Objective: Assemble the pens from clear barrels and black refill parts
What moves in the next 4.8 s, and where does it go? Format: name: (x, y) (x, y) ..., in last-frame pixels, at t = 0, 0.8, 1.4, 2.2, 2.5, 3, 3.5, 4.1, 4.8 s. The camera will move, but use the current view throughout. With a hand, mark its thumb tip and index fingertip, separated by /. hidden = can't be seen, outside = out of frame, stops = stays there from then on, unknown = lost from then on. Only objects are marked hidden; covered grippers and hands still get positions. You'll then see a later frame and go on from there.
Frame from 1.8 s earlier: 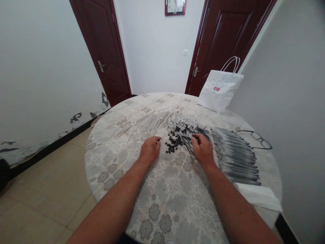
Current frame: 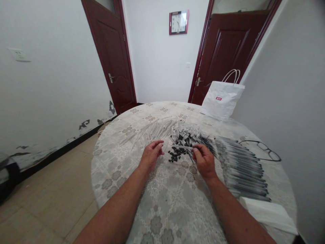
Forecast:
clear pen with black refill: (183, 147) (176, 147) (170, 149) (173, 151) (176, 153) (222, 144) (236, 147) hidden hidden
left hand: (163, 144)/(164, 142) (164, 145)/(166, 143) (159, 141)/(161, 143) (162, 142)/(163, 144) (173, 149)/(173, 148) (171, 148)/(171, 150) (171, 149)/(170, 151) (158, 143)/(159, 144) (159, 151)/(159, 144)
right hand: (195, 149)/(193, 148) (189, 152)/(187, 150) (180, 159)/(176, 154) (180, 156)/(178, 159) (181, 157)/(178, 156) (225, 149)/(221, 147) (244, 153)/(240, 150) (228, 148)/(226, 148) (181, 128)/(183, 124)

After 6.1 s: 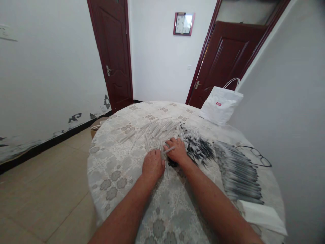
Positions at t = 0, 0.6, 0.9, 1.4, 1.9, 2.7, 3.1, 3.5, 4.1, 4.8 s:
black pen refill: hidden hidden hidden hidden hidden hidden (196, 158) (189, 163) (190, 155) (196, 158)
bunch of clear pen caps: (170, 147) (176, 156) (177, 150) stops
left hand: (162, 160)/(161, 156) (160, 163)/(162, 153) (162, 156)/(162, 150) (161, 149)/(162, 146) (158, 149)/(158, 145) (165, 149)/(166, 143) (160, 144)/(163, 142) (161, 143)/(162, 142) (166, 148)/(165, 148) (169, 151)/(168, 149)
right hand: (165, 147)/(167, 144) (185, 157)/(181, 151) (181, 163)/(178, 155) (192, 160)/(184, 150) (197, 161)/(188, 150) (196, 154)/(194, 146) (198, 158)/(197, 159) (189, 167)/(189, 165) (190, 156)/(190, 154) (189, 158)/(191, 156)

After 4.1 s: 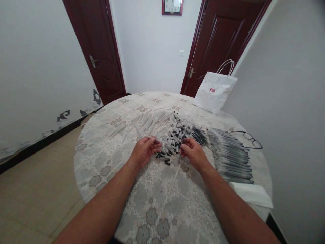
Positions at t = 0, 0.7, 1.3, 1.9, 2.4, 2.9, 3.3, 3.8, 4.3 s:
clear pen barrel: (152, 140) (156, 141) (159, 143) (161, 143) (151, 139) (150, 139) (151, 138) (153, 139) (162, 140)
black pen refill: (182, 144) (187, 147) (172, 147) hidden hidden hidden hidden hidden hidden
left hand: (155, 139)/(155, 139) (158, 142)/(159, 140) (160, 144)/(161, 143) (159, 143)/(160, 143) (149, 137)/(151, 138) (149, 137)/(151, 138) (149, 137)/(150, 138) (156, 138)/(155, 138) (163, 136)/(160, 138)
right hand: (182, 145)/(181, 143) (179, 147)/(182, 145) (181, 148)/(180, 143) (182, 144)/(174, 141) (168, 160)/(167, 159) (180, 155)/(177, 155) (173, 161)/(172, 160) (176, 151)/(174, 151) (179, 146)/(177, 143)

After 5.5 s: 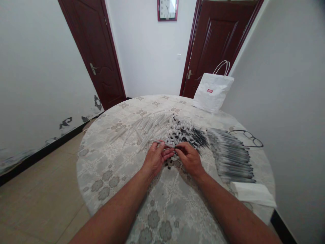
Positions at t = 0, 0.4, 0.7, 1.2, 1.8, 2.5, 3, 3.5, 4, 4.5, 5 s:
clear pen barrel: (164, 145) (166, 145) (166, 145) (166, 145) (166, 145) (167, 147) (168, 147) (168, 147) (178, 139) (184, 138) (185, 137)
left hand: (166, 143)/(163, 144) (168, 145)/(166, 145) (167, 144)/(166, 145) (168, 145)/(166, 145) (167, 145)/(165, 145) (168, 145)/(167, 146) (168, 145)/(167, 146) (169, 145)/(168, 146) (172, 153)/(174, 149) (170, 157)/(173, 155) (181, 159)/(181, 159)
right hand: (178, 150)/(176, 148) (180, 147)/(179, 154) (179, 150)/(178, 147) (180, 149)/(179, 149) (180, 150)/(179, 149) (179, 150)/(179, 152) (181, 150)/(180, 153) (181, 149)/(181, 157) (189, 144)/(187, 141) (195, 142)/(193, 138) (196, 141)/(194, 138)

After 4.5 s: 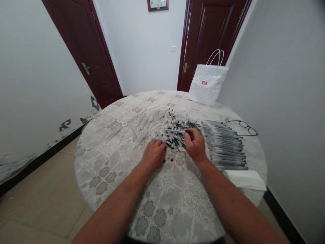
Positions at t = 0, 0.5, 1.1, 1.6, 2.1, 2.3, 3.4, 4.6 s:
clear pen barrel: (177, 131) (177, 131) (178, 130) (168, 138) (164, 138) (161, 140) (163, 143) (225, 155)
left hand: (164, 151)/(167, 149) (174, 152)/(175, 152) (162, 143)/(162, 140) (151, 139)/(150, 137) (148, 137)/(147, 138) (147, 137)/(146, 138) (158, 140)/(156, 140) (153, 175)/(154, 169)
right hand: (187, 134)/(185, 131) (188, 134)/(186, 131) (189, 133)/(187, 130) (182, 137)/(181, 135) (177, 140)/(177, 138) (172, 144)/(171, 142) (167, 148)/(166, 147) (231, 158)/(229, 158)

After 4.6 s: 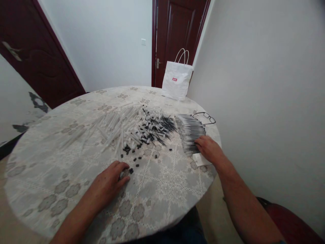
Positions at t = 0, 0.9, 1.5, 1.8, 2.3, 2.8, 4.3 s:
clear pen barrel: hidden hidden hidden hidden (102, 143) (104, 130) (120, 139)
black pen refill: hidden hidden hidden hidden (161, 129) (160, 133) (155, 135)
left hand: (127, 176)/(129, 170) (126, 175)/(130, 172) (117, 161)/(118, 158) (116, 155)/(114, 153) (103, 145)/(103, 145) (107, 127)/(106, 127) (120, 133)/(120, 136)
right hand: (197, 145)/(196, 145) (196, 147)/(194, 145) (153, 149)/(151, 148) (144, 148)/(143, 148) (162, 129)/(160, 127) (161, 135)/(160, 134) (146, 137)/(150, 136)

